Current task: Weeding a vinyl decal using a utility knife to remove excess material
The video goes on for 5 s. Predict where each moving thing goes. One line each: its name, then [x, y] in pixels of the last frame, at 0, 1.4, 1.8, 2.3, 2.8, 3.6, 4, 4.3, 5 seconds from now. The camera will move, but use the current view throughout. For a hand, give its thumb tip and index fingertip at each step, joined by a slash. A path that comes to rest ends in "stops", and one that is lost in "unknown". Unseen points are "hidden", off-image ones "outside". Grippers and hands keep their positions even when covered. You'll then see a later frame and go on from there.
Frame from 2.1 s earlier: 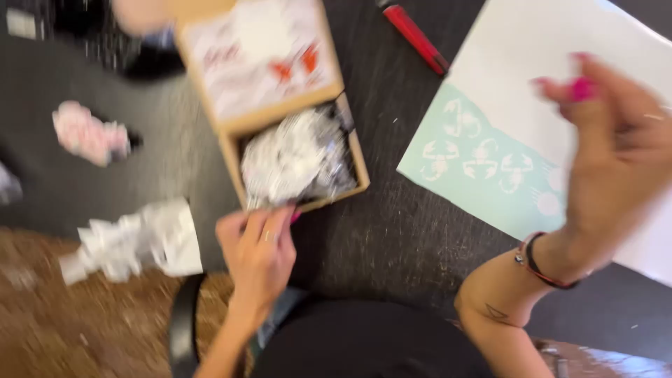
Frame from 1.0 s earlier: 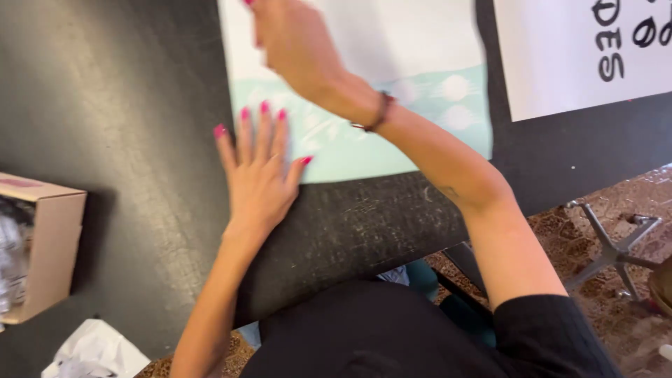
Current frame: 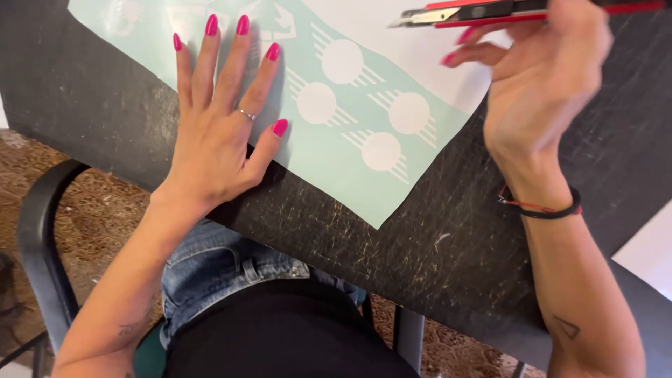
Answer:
red utility knife: [525, 11] outside outside outside [506, 109] [445, 53] [449, 62] [443, 80] outside
white and mint vinyl decal sheet: [326, 37] outside outside outside outside outside outside outside outside
small round white vinyl scrap: [341, 61] [341, 61] [341, 61] [341, 61] [422, 31] [414, 26] [418, 19] [416, 21] [419, 25]
left hand: [285, 117]/[278, 52] [366, 45]/outside [358, 17]/[413, 13] [375, 25]/outside outside outside outside outside [409, 5]/[377, 9]
right hand: [556, 3]/[509, 0] outside outside/[498, 4] outside [482, 132]/[492, 79] [432, 107]/[436, 93] [432, 103]/[436, 92] [427, 112]/[431, 100] outside

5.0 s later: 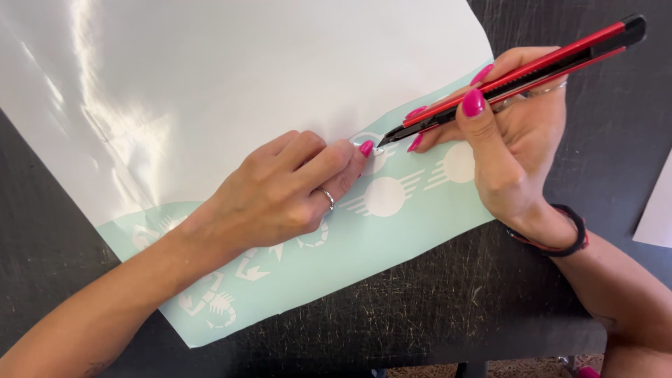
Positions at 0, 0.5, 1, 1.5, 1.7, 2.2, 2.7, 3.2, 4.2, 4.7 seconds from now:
red utility knife: [514, 82] [516, 79] [514, 80] [513, 77] [511, 80] [507, 83] [491, 89] [486, 90] [481, 93] [480, 93]
white and mint vinyl decal sheet: [257, 116] [266, 115] [269, 115] [275, 113] [272, 114] [272, 112] [265, 116] stops
left hand: [362, 154]/[335, 167] [358, 150]/[343, 155] [361, 153]/[342, 158] [353, 188]/[368, 143] [372, 213]/[373, 150] [370, 222]/[369, 157] [363, 211]/[365, 162] [368, 216]/[361, 166] [368, 218]/[362, 168] [375, 222]/[368, 175]
right hand: [464, 94]/[493, 78] [463, 92]/[489, 77] [463, 92]/[489, 77] [461, 89]/[489, 73] [461, 89]/[485, 78] [460, 90]/[490, 74] [456, 95]/[484, 76] [451, 94]/[477, 79] [447, 101]/[474, 82] [445, 99]/[470, 80]

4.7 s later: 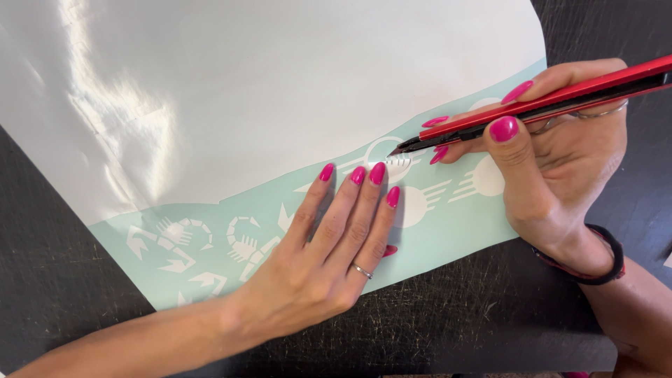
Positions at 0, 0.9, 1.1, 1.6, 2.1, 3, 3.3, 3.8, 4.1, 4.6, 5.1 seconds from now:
red utility knife: [544, 108] [539, 114] [536, 115] [528, 117] [524, 123] [560, 118] [515, 215] [541, 248] [544, 234] [541, 229] [539, 229]
white and mint vinyl decal sheet: [277, 118] [275, 119] [272, 120] [271, 120] [270, 119] [251, 107] [288, 136] [291, 178] [307, 168] [306, 166] [302, 162]
small round white vinyl scrap: [396, 167] [392, 169] [390, 168] [391, 167] [392, 167] [396, 174] [371, 220] [376, 233] [378, 224] [375, 227] [372, 227]
left hand: [397, 243]/[394, 191] [404, 261]/[400, 205] [407, 260]/[402, 203] [402, 258]/[399, 201] [401, 256]/[400, 201] [403, 273]/[410, 215] [334, 313]/[366, 249] [363, 240]/[372, 240] [360, 224]/[375, 230] [369, 233]/[367, 233] [366, 238]/[358, 233]
right hand: [498, 113]/[531, 90] [496, 122]/[527, 95] [495, 127]/[528, 105] [489, 126]/[520, 103] [480, 129]/[521, 108] [496, 127]/[531, 108] [500, 218]/[497, 199] [493, 237]/[516, 224] [492, 227]/[507, 208] [485, 222]/[505, 205] [485, 222]/[496, 205]

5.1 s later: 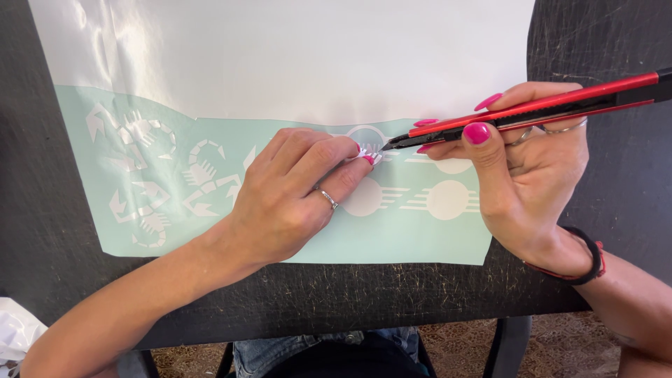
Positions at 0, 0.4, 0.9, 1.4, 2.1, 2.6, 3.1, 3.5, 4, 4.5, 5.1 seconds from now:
red utility knife: [533, 113] [527, 113] [528, 114] [527, 117] [529, 119] [527, 118] [519, 117] [511, 116] [513, 116] [511, 119] [506, 120]
white and mint vinyl decal sheet: [288, 92] [284, 93] [282, 93] [278, 92] [276, 94] stops
small round white vinyl scrap: [370, 156] [368, 155] [363, 155] [361, 155] [362, 155] [358, 154] [357, 155] [357, 154] [357, 159] stops
left hand: [363, 163]/[353, 157] [359, 162]/[353, 153] [357, 164]/[352, 150] [351, 159]/[355, 154] [350, 153]/[357, 149] [346, 153]/[353, 147] [348, 154]/[352, 150] [350, 156]/[353, 152] [351, 166]/[355, 156] [336, 172]/[358, 162] [331, 167]/[350, 162]
right hand: [475, 118]/[488, 105] [476, 117]/[500, 101] [470, 117]/[495, 105] [474, 121]/[502, 101] [472, 123]/[503, 103] [467, 124]/[501, 103] [463, 121]/[494, 105] [459, 123]/[486, 107] [457, 123]/[486, 111] [457, 126]/[484, 111] [455, 126]/[480, 111]

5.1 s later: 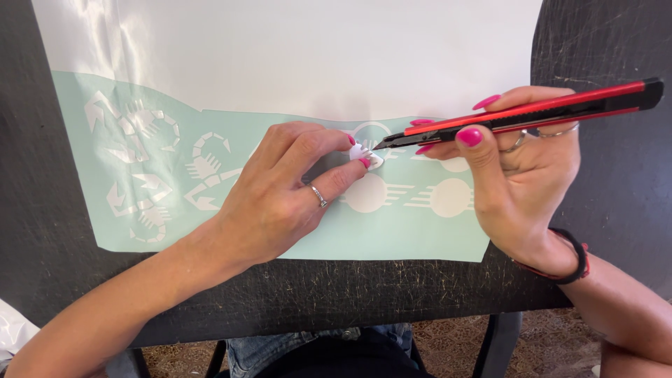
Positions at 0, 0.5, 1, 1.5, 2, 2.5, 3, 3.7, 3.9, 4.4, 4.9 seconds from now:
red utility knife: [520, 118] [515, 119] [515, 120] [517, 120] [507, 115] [501, 115] [513, 113] [523, 112] [524, 112] [533, 111] [524, 110]
white and mint vinyl decal sheet: [289, 88] [289, 87] [288, 87] [287, 87] [287, 88] [289, 88] [290, 89] [294, 89] [295, 90] [305, 89] [304, 89]
left hand: [343, 161]/[363, 156] [346, 163]/[363, 159] [345, 159]/[362, 157] [345, 160]/[366, 155] [343, 160]/[363, 154] [358, 166]/[360, 164] [356, 166]/[367, 158] [352, 152]/[371, 159] [375, 174]/[372, 155] [375, 150]/[386, 149] [366, 154]/[367, 132]
right hand: [470, 123]/[494, 108] [461, 124]/[490, 110] [466, 123]/[492, 108] [464, 124]/[495, 110] [457, 119]/[484, 100] [451, 118]/[477, 100] [460, 118]/[485, 102] [471, 114]/[499, 99] [466, 118]/[494, 98] [475, 115]/[503, 99] [465, 116]/[493, 101]

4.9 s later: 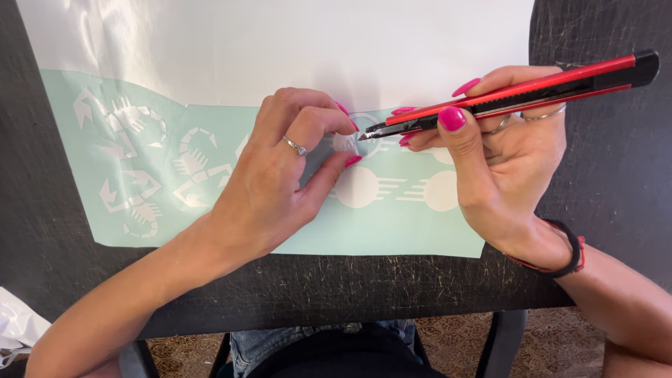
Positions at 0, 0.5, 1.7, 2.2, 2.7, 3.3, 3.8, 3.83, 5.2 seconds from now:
red utility knife: [509, 101] [505, 101] [501, 102] [502, 104] [498, 106] [494, 105] [486, 106] [485, 107] [478, 113]
white and mint vinyl decal sheet: [282, 83] [279, 82] [276, 81] [274, 84] [276, 82] [273, 81] [258, 82] [258, 82] [261, 88]
small round white vinyl scrap: [345, 143] [343, 143] [336, 143] [338, 151] [339, 150] [335, 151] [329, 156] [329, 156] [334, 163]
left hand: [350, 149]/[348, 127] [345, 151]/[346, 128] [340, 156]/[344, 122] [339, 154]/[339, 127] [337, 153]/[341, 123] [333, 156]/[336, 134] [332, 160]/[329, 137] [332, 160]/[329, 137] [337, 173]/[327, 147]
right hand: [448, 108]/[479, 91] [444, 107]/[474, 91] [440, 106]/[463, 93] [440, 105]/[469, 93] [436, 109]/[469, 93] [433, 111]/[463, 95] [435, 112]/[467, 91] [434, 113]/[465, 93] [425, 117]/[453, 100]

